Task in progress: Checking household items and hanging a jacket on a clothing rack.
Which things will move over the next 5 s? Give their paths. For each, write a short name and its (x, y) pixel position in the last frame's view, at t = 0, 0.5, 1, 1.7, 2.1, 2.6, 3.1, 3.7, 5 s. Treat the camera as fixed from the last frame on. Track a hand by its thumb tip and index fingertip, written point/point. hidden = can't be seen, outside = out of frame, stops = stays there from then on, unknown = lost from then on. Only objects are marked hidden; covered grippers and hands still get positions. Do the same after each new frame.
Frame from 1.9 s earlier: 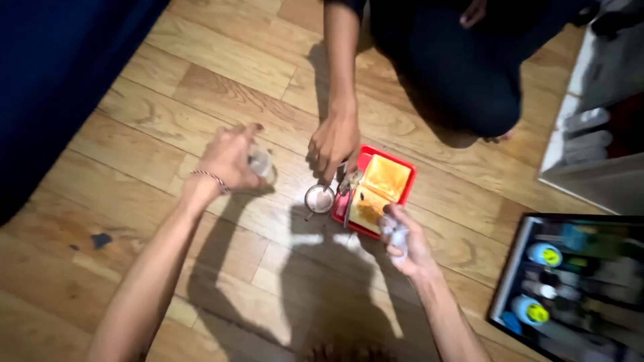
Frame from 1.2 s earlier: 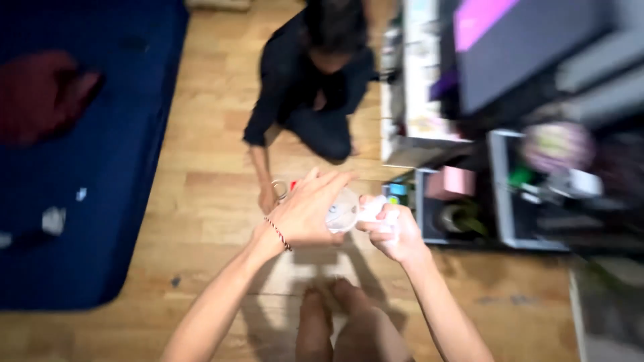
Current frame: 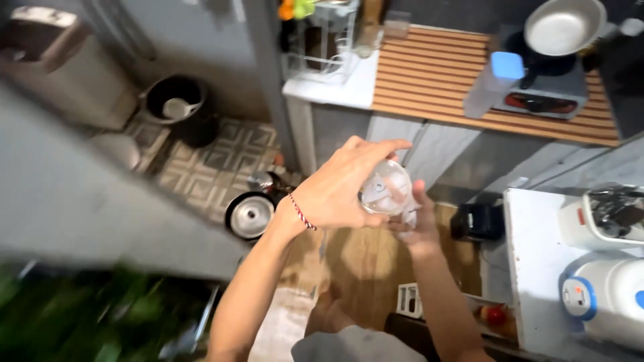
small clear plastic cup: (385, 188) (411, 46) (388, 40) (412, 14) (405, 10) (406, 7) (406, 7) (406, 7) hidden
crumpled white wrapper: (409, 213) (421, 107) (445, 67) (455, 71) (456, 70) hidden hidden hidden hidden
tall plastic container with blue lid: (495, 82) (495, 82) (495, 82) (495, 82) (495, 82) (495, 82) (495, 82) (494, 73) outside
left hand: (384, 222)/(409, 145) (410, 77)/(421, 33) (393, 56)/(386, 33) (419, 24)/(402, 6) (409, 23)/(395, 6) (455, 23)/(446, 23) (475, 4)/(486, 12) (504, 26)/(486, 38) outside
right hand: (421, 181)/(389, 184) (436, 83)/(412, 89) (441, 56)/(436, 56) (449, 64)/(445, 64) (451, 61)/(448, 61) (473, 27)/(470, 38) (484, 1)/outside (488, 79)/(520, 73) outside

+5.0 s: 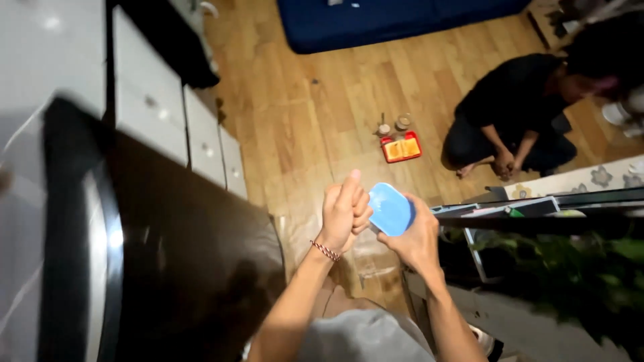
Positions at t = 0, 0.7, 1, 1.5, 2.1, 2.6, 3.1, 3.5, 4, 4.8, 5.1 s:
crumpled white wrapper: hidden hidden hidden hidden (342, 131) (304, 262) outside outside outside hidden hidden
tall plastic container with blue lid: (389, 210) (418, 164) (417, 167) (416, 168) (405, 162) (405, 162) hidden hidden hidden hidden hidden
left hand: (353, 171)/(342, 206) (369, 119)/(360, 133) (379, 123)/(370, 137) (369, 134)/(363, 144) (335, 122)/(335, 117) (311, 276)/(290, 250) outside outside outside outside outside
right hand: (379, 234)/(402, 195) (411, 167)/(432, 168) (412, 170)/(430, 170) (412, 174)/(431, 165) (349, 115)/(334, 116) (296, 250)/(269, 231) outside outside outside outside outside

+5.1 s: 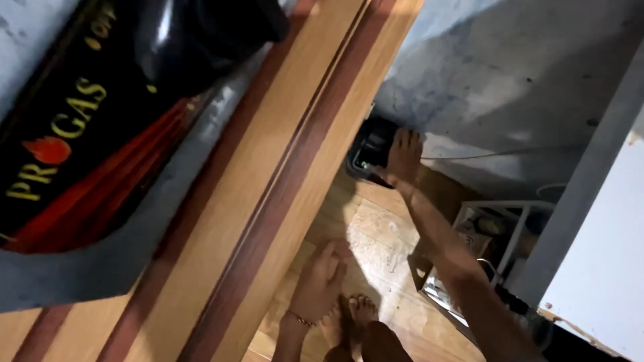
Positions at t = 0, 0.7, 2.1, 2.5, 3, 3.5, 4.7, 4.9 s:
left hand: (344, 263)/(346, 249) (365, 296)/(366, 274) unknown
right hand: (371, 168)/(400, 128) (380, 210)/(403, 173) unknown

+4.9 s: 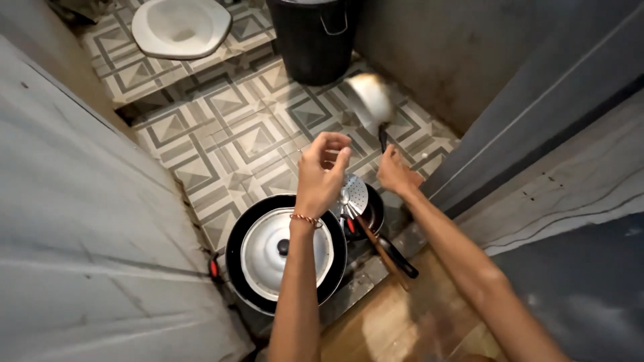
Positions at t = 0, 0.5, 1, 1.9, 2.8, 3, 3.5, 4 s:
silver saucepan with black handle: (369, 101) (390, 94) (357, 147) (411, 240) outside outside hidden outside
grey sliding cabinet door: (563, 251) (563, 251) (563, 251) outside outside outside outside outside
left hand: (346, 151)/(346, 142) (368, 155)/(369, 146) (385, 201)/(410, 182) (461, 278)/(494, 266) outside outside unknown
right hand: (383, 166)/(390, 147) (386, 153)/(394, 147) (407, 181)/(400, 183) (526, 190)/(530, 172) outside outside unknown

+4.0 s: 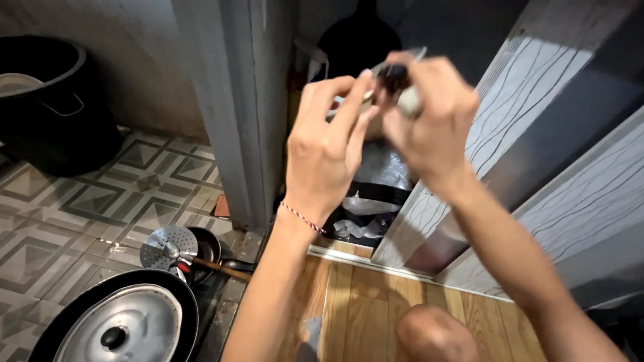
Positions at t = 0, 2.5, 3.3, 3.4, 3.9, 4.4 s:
black frying pan with skimmer and spoon: (184, 253) (184, 253) (184, 253) (184, 253) (173, 249) (172, 228)
left hand: (366, 113)/(366, 76) (173, 176)/(168, 172) (151, 325)/(148, 322) (154, 326)/(152, 322) (160, 330)/(158, 325) (156, 335)/(154, 331)

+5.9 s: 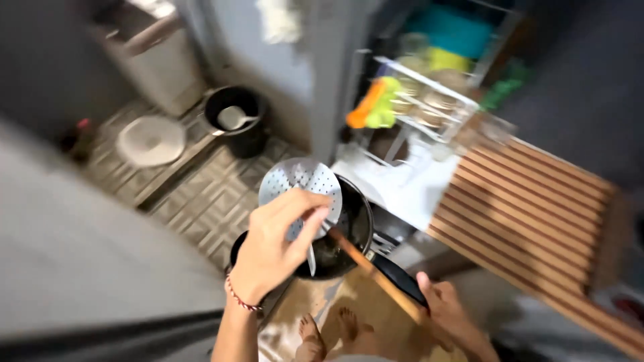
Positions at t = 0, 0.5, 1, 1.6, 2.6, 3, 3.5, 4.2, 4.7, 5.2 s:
black frying pan with skimmer and spoon: (318, 219) (574, 258) outside outside outside outside outside outside stops
left hand: (325, 214)/(327, 206) (600, 251)/(612, 246) outside outside outside outside outside outside outside outside
right hand: (422, 279)/(425, 310) outside outside outside outside outside outside outside outside outside

